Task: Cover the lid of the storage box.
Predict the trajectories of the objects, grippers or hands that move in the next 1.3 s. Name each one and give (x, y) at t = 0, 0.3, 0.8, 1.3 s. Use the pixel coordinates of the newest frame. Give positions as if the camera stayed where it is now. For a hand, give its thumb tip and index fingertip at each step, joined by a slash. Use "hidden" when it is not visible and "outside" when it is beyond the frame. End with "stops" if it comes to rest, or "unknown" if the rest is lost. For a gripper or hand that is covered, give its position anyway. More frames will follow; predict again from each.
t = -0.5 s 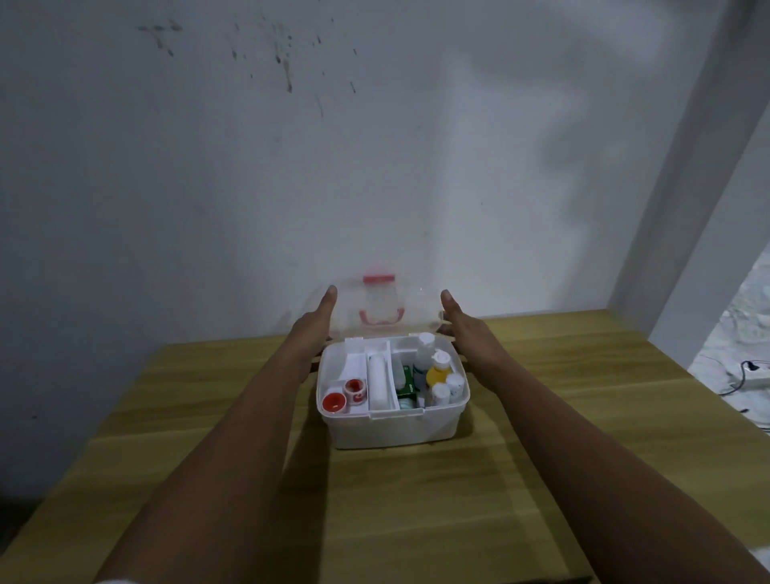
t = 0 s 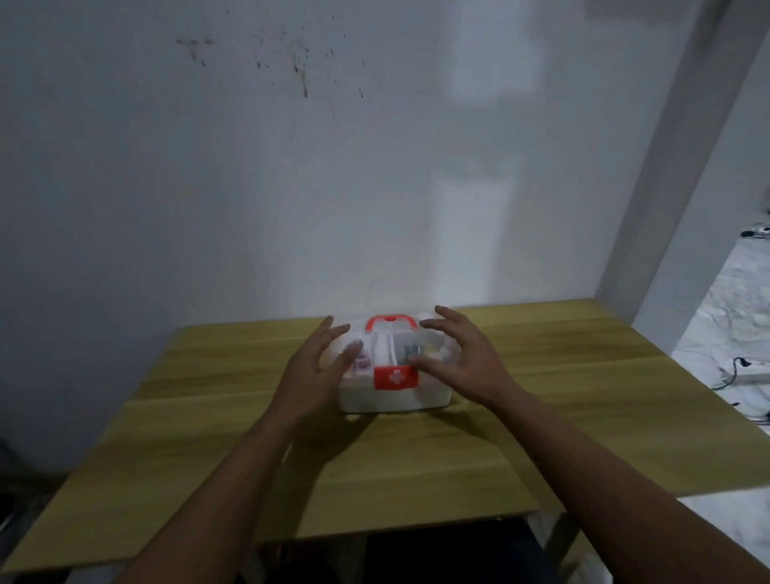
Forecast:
white first aid box with clear hinged lid and red handle: (393, 365) (392, 363) (390, 324) (391, 306)
left hand: (362, 345)/(355, 323) (380, 389)/(349, 325) (368, 347)/(351, 292) (372, 330)/(354, 272)
right hand: (410, 361)/(420, 326) (403, 388)/(421, 323) (408, 347)/(422, 292) (406, 330)/(427, 265)

